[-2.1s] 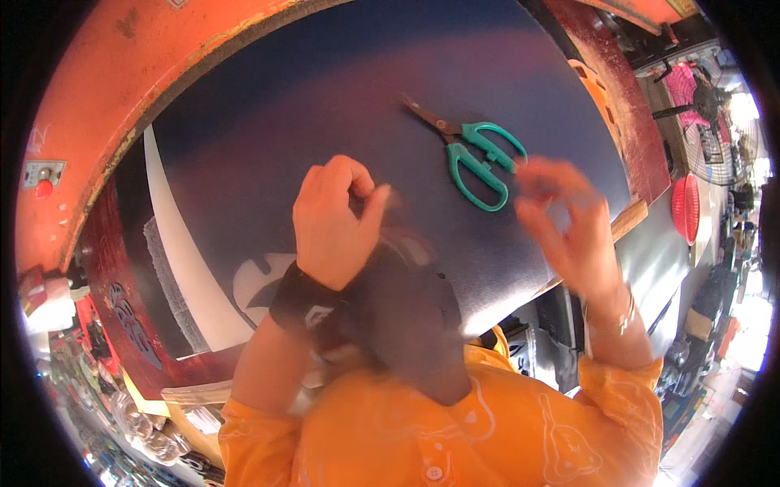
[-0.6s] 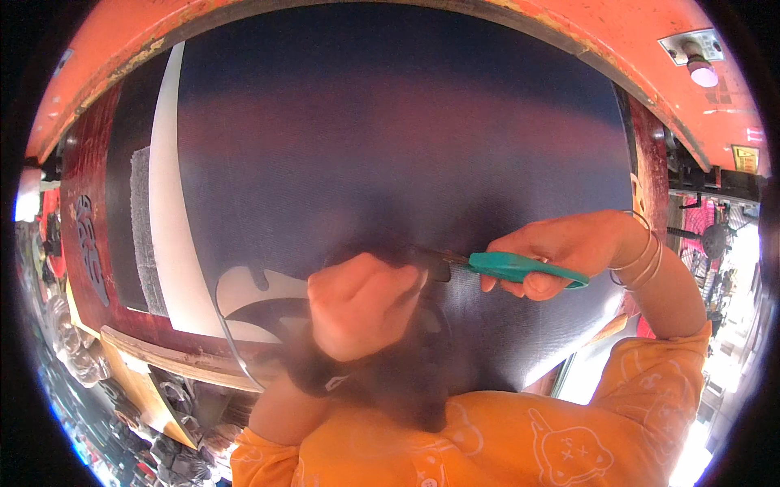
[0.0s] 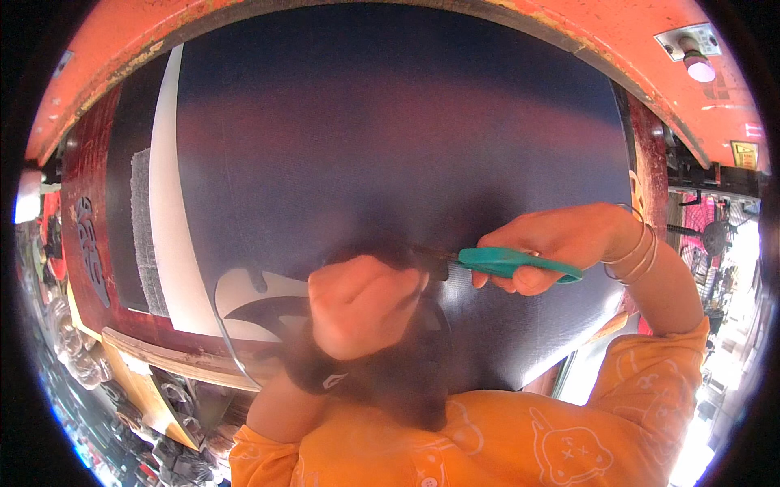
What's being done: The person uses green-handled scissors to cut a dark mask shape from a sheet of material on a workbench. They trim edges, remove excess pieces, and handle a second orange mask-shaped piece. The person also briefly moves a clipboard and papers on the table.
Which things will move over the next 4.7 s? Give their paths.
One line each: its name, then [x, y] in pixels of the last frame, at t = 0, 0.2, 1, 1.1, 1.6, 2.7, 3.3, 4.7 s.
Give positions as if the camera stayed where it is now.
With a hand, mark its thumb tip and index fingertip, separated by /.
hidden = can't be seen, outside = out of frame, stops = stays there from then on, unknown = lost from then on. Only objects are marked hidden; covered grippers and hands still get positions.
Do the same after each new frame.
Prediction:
green-handled scissors: [487, 259] [481, 258] [402, 142] [403, 141] [410, 118] [367, 100] [385, 106] [502, 260]
dark blue sheet with cutouts: [396, 183] [392, 182] [385, 224] [381, 225] [430, 267] [427, 247] [413, 239] [372, 255]
left hand: [414, 282]/[408, 282] [417, 285]/[407, 288] [403, 299]/[398, 303] [402, 291]/[398, 289] [456, 250]/[371, 252] [380, 261]/[352, 271] [387, 276]/[367, 282] [382, 219]/[378, 218]
right hand: [518, 298]/[482, 287] [508, 300]/[476, 287] [391, 177]/[416, 140] [389, 173]/[414, 139] [399, 148]/[410, 122] [359, 130]/[395, 106] [370, 130]/[402, 102] [521, 293]/[535, 244]

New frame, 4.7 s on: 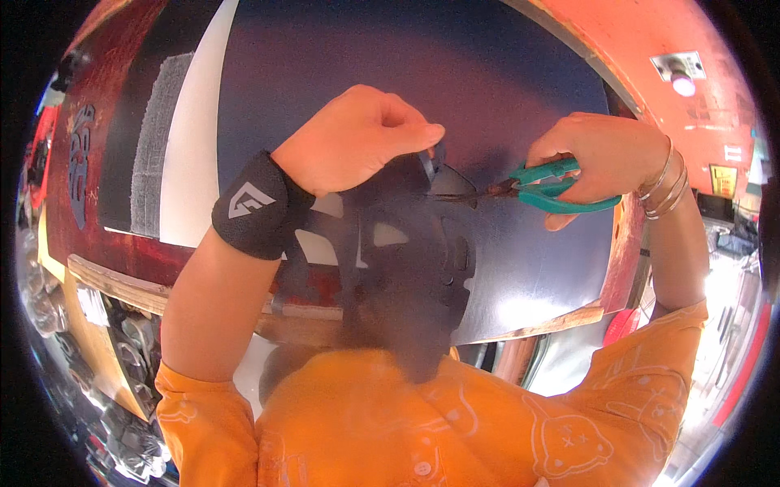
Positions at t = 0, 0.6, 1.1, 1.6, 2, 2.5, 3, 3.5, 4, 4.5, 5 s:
green-handled scissors: [530, 186] [504, 174] [498, 175] [488, 175] [483, 180] [475, 176] [463, 169] [458, 167] [461, 175] [474, 174] [473, 174]
dark blue sheet with cutouts: [408, 177] [401, 166] [403, 161] [397, 162] [396, 163] [393, 161] [392, 158] [388, 164] [383, 154] [390, 155] [392, 151]
left hand: [437, 133]/[420, 145] [430, 125]/[415, 138] [429, 119]/[422, 138] [425, 118]/[421, 137] [424, 116]/[422, 133] [426, 111]/[423, 126] [427, 104]/[432, 120] [429, 97]/[435, 109] [338, 100]/[347, 104] [387, 227]/[391, 231] [378, 213]/[383, 235]
right hand: [542, 222]/[549, 190] [517, 207]/[523, 185] [509, 208]/[518, 188] [508, 215]/[505, 186] [503, 220]/[499, 197] [482, 217]/[510, 189] [471, 212]/[508, 177] [488, 209]/[493, 171] [483, 219]/[495, 183] [491, 218]/[483, 193] [492, 221]/[503, 174]

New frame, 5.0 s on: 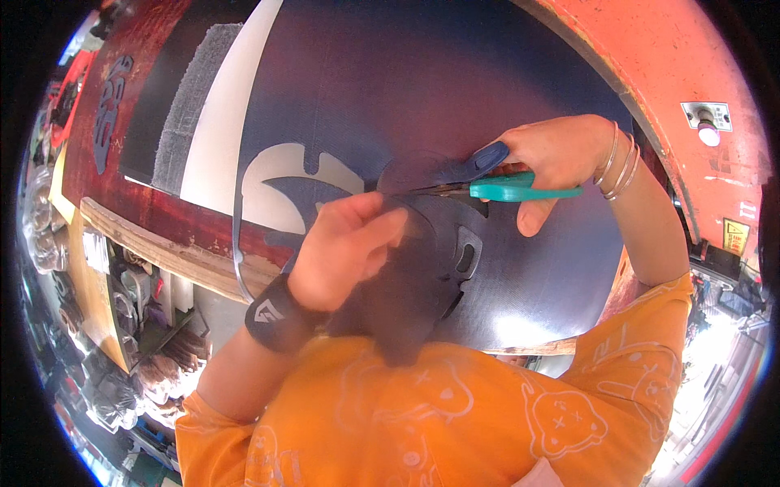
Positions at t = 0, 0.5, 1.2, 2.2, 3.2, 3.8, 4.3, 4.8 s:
green-handled scissors: [494, 187] [484, 168] [486, 226] [570, 300] [550, 201] stops
dark blue sheet with cutouts: [420, 152] [412, 156] [442, 155] [460, 167] [402, 223] [414, 209] [416, 192] [437, 208]
left hand: [397, 208]/[399, 229] [394, 214]/[392, 232] [390, 210]/[392, 235] [366, 119]/[383, 147] [385, 206]/[388, 184] [390, 198]/[401, 193] [378, 197]/[392, 190] [322, 280]/[342, 255]
right hand: [504, 234]/[522, 192] [515, 210]/[497, 188] [466, 248]/[487, 186] [511, 266]/[515, 253] [422, 194]/[455, 174] [463, 148]/[459, 163] [473, 163]/[471, 163] [409, 315]/[451, 283]

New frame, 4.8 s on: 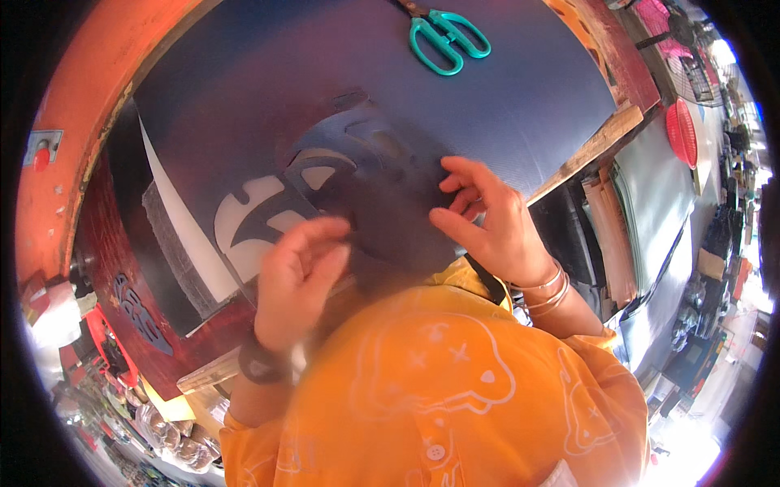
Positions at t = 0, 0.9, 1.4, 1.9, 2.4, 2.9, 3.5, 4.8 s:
green-handled scissors: [439, 34] [439, 34] [439, 34] [439, 34] [439, 34] [439, 34] [439, 34] [510, 192]
left hand: [343, 256]/[343, 226] [383, 221]/[378, 176] [375, 202]/[373, 177] [392, 226]/[403, 183] [388, 216]/[413, 178] [408, 234]/[407, 186] [395, 220]/[396, 202] [424, 222]/[388, 197]
right hand: [441, 221]/[447, 165] [431, 222]/[451, 177] [396, 238]/[430, 233] [429, 203]/[441, 228] [436, 190]/[429, 224] [439, 191]/[442, 154] [464, 61]/[470, 27] [575, 237]/[519, 200]

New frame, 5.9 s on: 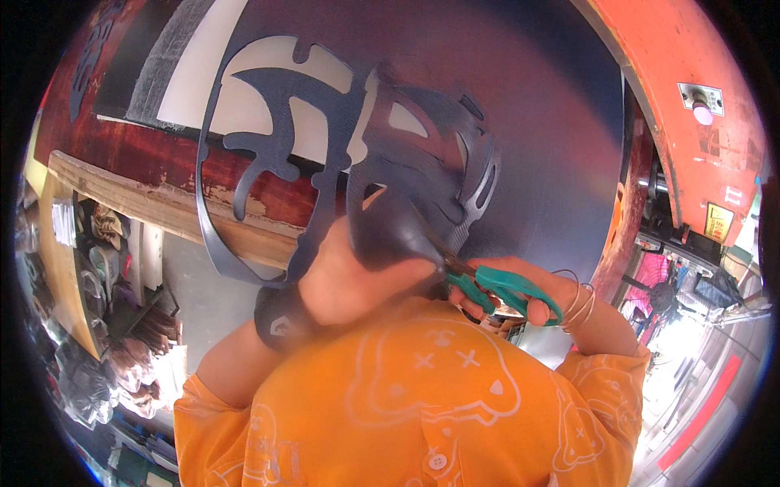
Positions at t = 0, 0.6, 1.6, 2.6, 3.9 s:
green-handled scissors: [485, 285] [501, 276] [557, 180] stops
dark blue sheet with cutouts: [427, 128] [422, 124] [465, 123] [497, 130] [493, 136]
left hand: [418, 270]/[423, 222] [418, 260]/[418, 209] [430, 201]/[419, 170] [459, 129]/[475, 131] [463, 196]/[476, 182]
right hand: [542, 318]/[455, 303] [560, 337]/[477, 287] [419, 243]/[454, 234] [488, 222]/[514, 215] [499, 125]/[497, 131]

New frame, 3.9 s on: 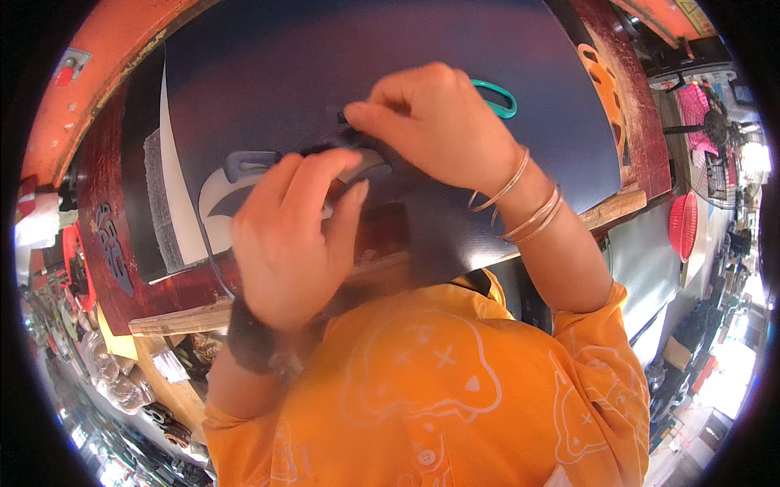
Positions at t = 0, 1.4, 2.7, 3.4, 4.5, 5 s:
green-handled scissors: [491, 100] [491, 100] [491, 100] [491, 100] [469, 112] [635, 123]
dark blue sheet with cutouts: [353, 134] [305, 103] [349, 95] [361, 119] [363, 111] [419, 112]
left hand: [362, 195]/[355, 182] [243, 61]/[259, 68] [281, 111]/[276, 91] [331, 241]/[289, 179] [299, 184]/[278, 149] [204, 195]/[181, 172]
right hand: [355, 121]/[371, 119] [264, 145]/[284, 68] [366, 149]/[340, 119] [432, 234]/[419, 175] [486, 128]/[493, 95] [633, 123]/[642, 125]

